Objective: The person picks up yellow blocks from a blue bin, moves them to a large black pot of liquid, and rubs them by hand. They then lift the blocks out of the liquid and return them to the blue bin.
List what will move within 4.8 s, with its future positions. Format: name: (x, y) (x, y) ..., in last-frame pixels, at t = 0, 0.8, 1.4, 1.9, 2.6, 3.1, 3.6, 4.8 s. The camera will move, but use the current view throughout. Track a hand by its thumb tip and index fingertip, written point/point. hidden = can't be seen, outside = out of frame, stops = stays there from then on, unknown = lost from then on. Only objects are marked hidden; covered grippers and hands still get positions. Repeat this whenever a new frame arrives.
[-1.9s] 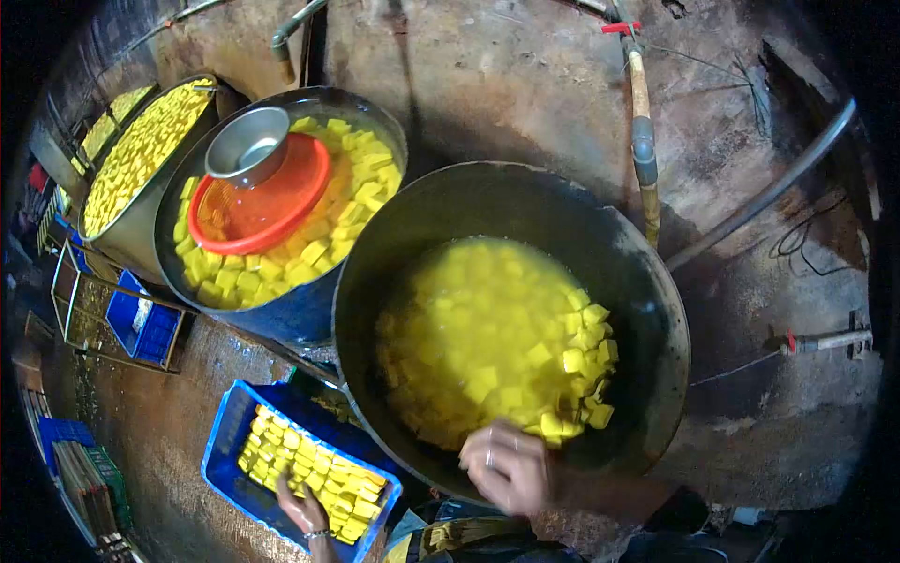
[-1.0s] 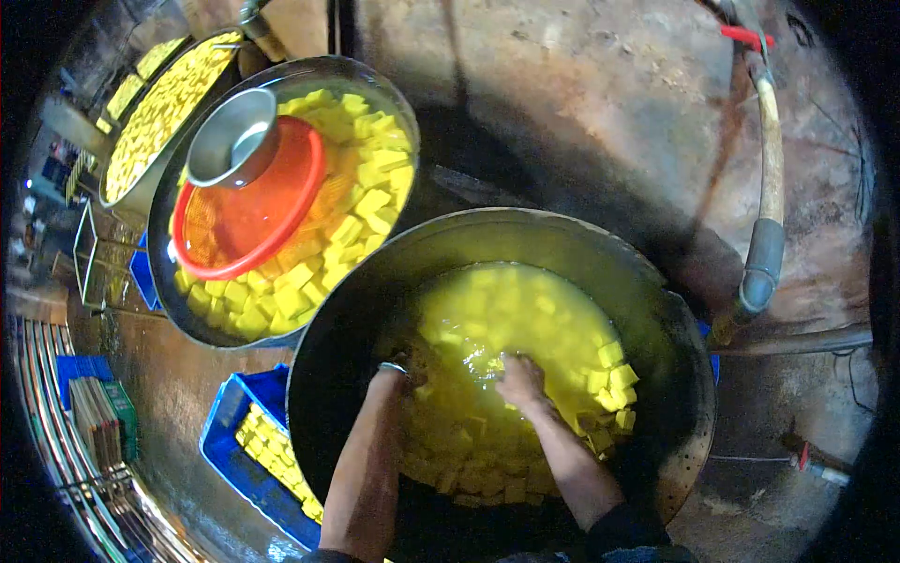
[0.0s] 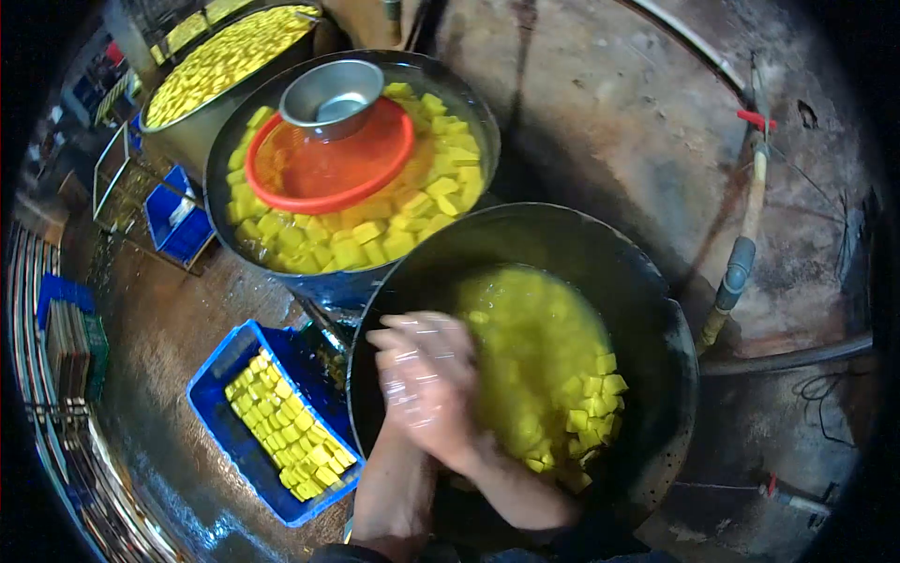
handful of yellow tofu blocks: (475, 309) (446, 310) (506, 297) (527, 301) (520, 336) (252, 473) (285, 456) (323, 462)
left hand: (429, 301)/(439, 298) (424, 297)/(434, 287) (488, 286)/(507, 278) (504, 284)/(526, 278) (492, 295)/(529, 283) (256, 435)/(264, 416) (258, 470)/(271, 468) (322, 460)/(324, 446)
right hand: (394, 349)/(387, 330) (473, 336)/(477, 321) (492, 318)/(510, 293) (554, 320)/(557, 312) (508, 380)/(526, 363) (224, 510)/(223, 462) (288, 420)/(273, 436) (320, 449)/(325, 432)

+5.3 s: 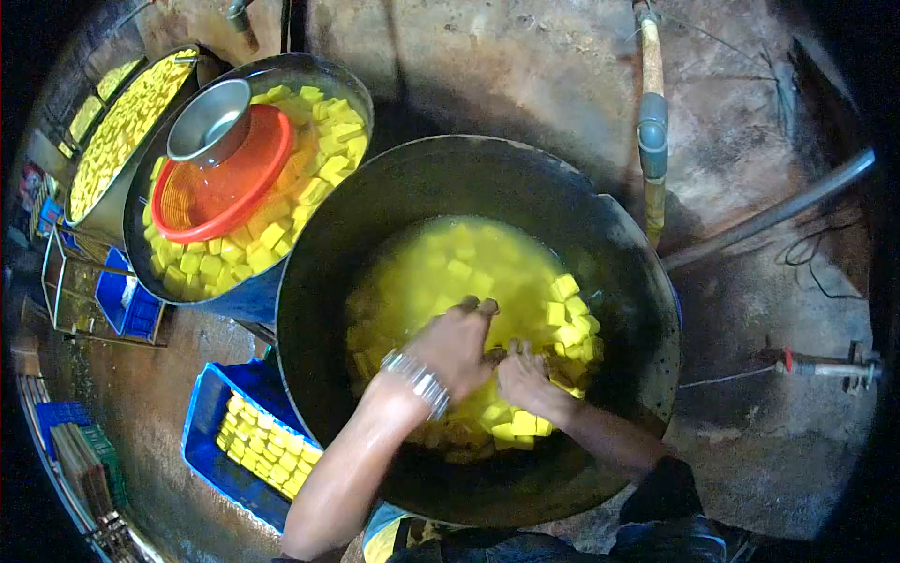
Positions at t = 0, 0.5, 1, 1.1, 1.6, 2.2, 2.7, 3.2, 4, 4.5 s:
handful of yellow tofu blocks: hidden hidden (398, 277) (392, 274) (425, 256) (411, 235) (220, 454) (272, 494) hidden hidden
left hand: (495, 351)/(487, 317) (447, 346)/(445, 338) (377, 268)/(391, 256) (368, 272)/(383, 252) (402, 248)/(418, 243) (378, 229)/(394, 205) (209, 431)/(208, 398) (269, 491)/(269, 467) (247, 458)/(252, 447) (456, 300)/(428, 275)
right hand: (507, 373)/(509, 368) (499, 336)/(498, 323) (458, 264)/(459, 237) (470, 278)/(460, 257) (424, 260)/(427, 237) (478, 288)/(482, 270) (252, 514)/(231, 473) (259, 506)/(261, 486) (273, 532)/(260, 513) (490, 353)/(491, 330)

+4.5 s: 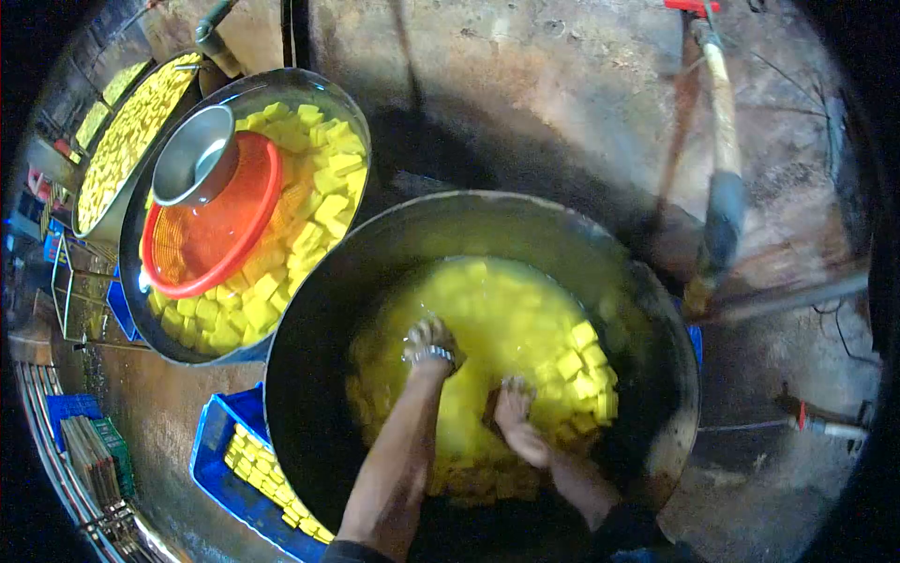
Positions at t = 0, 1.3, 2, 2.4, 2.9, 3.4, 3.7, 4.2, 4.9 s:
handful of yellow tofu blocks: hidden (463, 329) (412, 317) (259, 455) (261, 530) (298, 494) hidden hidden hidden
left hand: (467, 350)/(438, 319) (430, 310)/(445, 303) (377, 309)/(411, 280) (227, 443)/(225, 408) (253, 508)/(253, 491) (278, 487)/(281, 483) (291, 475)/(280, 463) (436, 360)/(434, 330) (405, 343)/(421, 338)
right hand: (500, 399)/(503, 376) (486, 332)/(492, 315) (507, 414)/(505, 400) (359, 546)/(358, 495) (251, 544)/(240, 519) (304, 499)/(295, 478) outside/(281, 556) (440, 410)/(429, 387) (441, 384)/(453, 356)

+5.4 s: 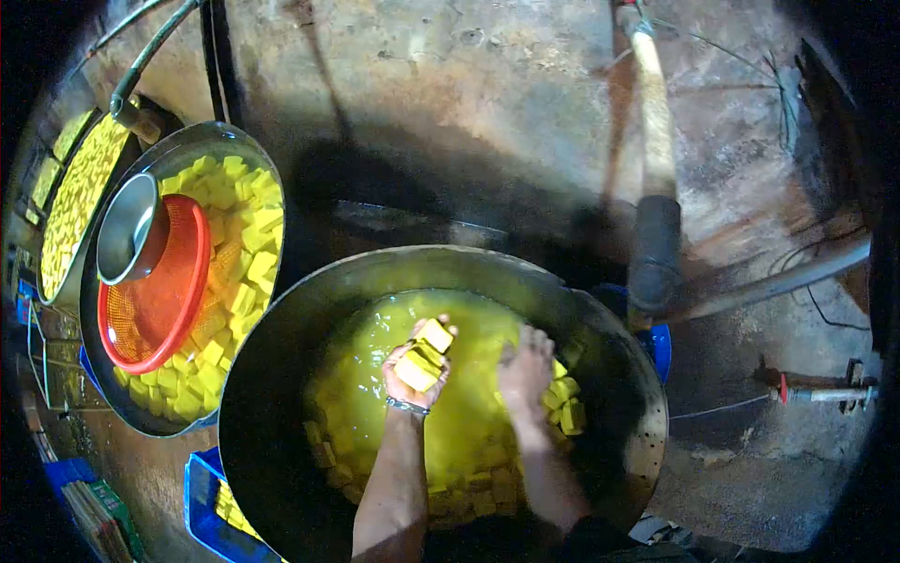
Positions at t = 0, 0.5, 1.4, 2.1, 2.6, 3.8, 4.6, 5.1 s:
handful of yellow tofu blocks: (423, 355) (404, 375) outside (275, 547) hidden hidden hidden hidden
handful of yellow tofu blocks: hidden hidden hidden hidden hidden (422, 395) (407, 351) (400, 349)
left hand: (407, 340)/(423, 318) (387, 357)/(405, 343) outside/(180, 551) (270, 553)/(276, 544) (278, 542)/(274, 542) (400, 385)/(416, 379) (390, 340)/(401, 329) (374, 342)/(394, 323)
right hand: (499, 350)/(516, 331) (520, 360)/(522, 335) outside (245, 532)/(258, 524) outside (432, 396)/(437, 369) (474, 326)/(472, 306) (443, 320)/(450, 312)

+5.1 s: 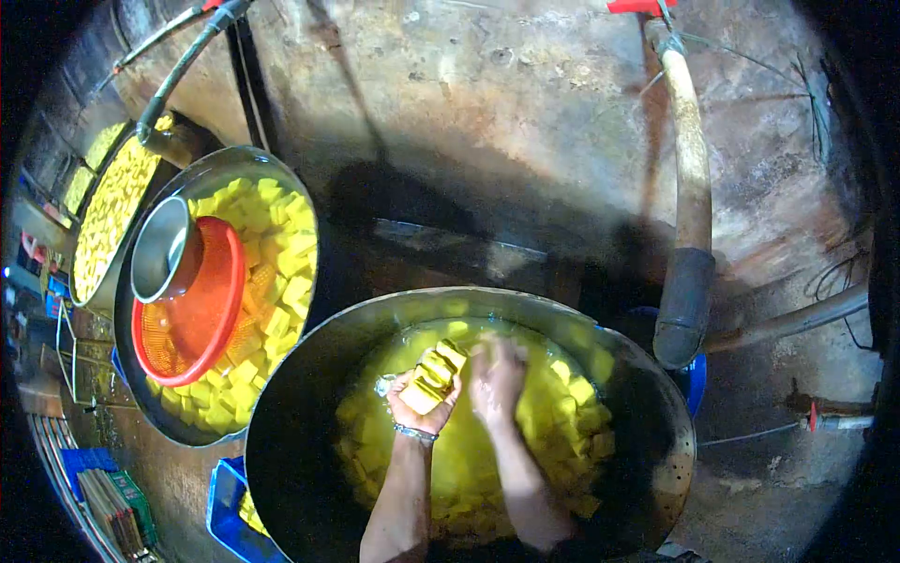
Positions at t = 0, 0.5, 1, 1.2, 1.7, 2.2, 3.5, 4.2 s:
handful of yellow tofu blocks: (432, 376) (364, 405) outside outside (293, 534) hidden hidden hidden
handful of yellow tofu blocks: hidden hidden hidden hidden hidden hidden (464, 430) (444, 376)
left hand: (406, 369)/(427, 350) (330, 402)/(347, 366) outside (256, 556)/(254, 545) (291, 538)/(288, 532) outside/(269, 545) (441, 397)/(453, 381) (416, 371)/(440, 348)
right hand: (476, 349)/(483, 341) (451, 375)/(456, 362) outside outside (298, 542)/(294, 523) (482, 511)/(476, 489) (463, 445)/(460, 408) (524, 360)/(537, 351)

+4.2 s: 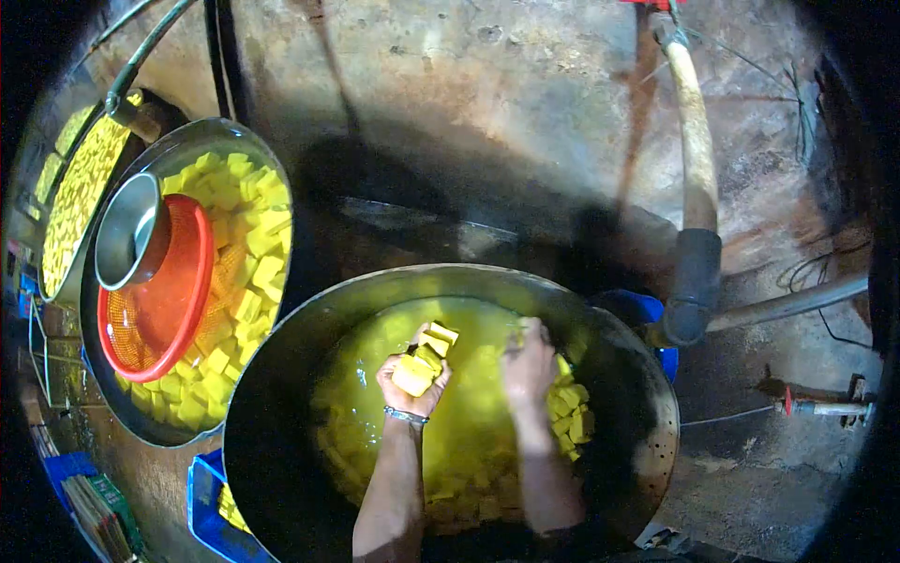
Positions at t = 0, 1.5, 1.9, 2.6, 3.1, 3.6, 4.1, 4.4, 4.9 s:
handful of yellow tofu blocks: (425, 359) (271, 556) hidden hidden hidden hidden hidden hidden hidden
handful of yellow tofu blocks: hidden hidden hidden hidden hidden (384, 398) (378, 380) (383, 388) outside
left hand: (395, 354)/(419, 330) outside/(276, 549) (250, 558)/(256, 551) (471, 454)/(458, 429) (477, 448)/(478, 432) (359, 386)/(371, 373) (357, 376)/(368, 360) (359, 382)/(377, 363) (211, 557)/(200, 541)
right hand: (505, 341)/(519, 331) (253, 548)/(248, 529) outside/(225, 555) (507, 449)/(505, 435) (515, 449)/(507, 434) (433, 344)/(447, 323) (447, 333)/(470, 322) (479, 346)/(464, 331) outside

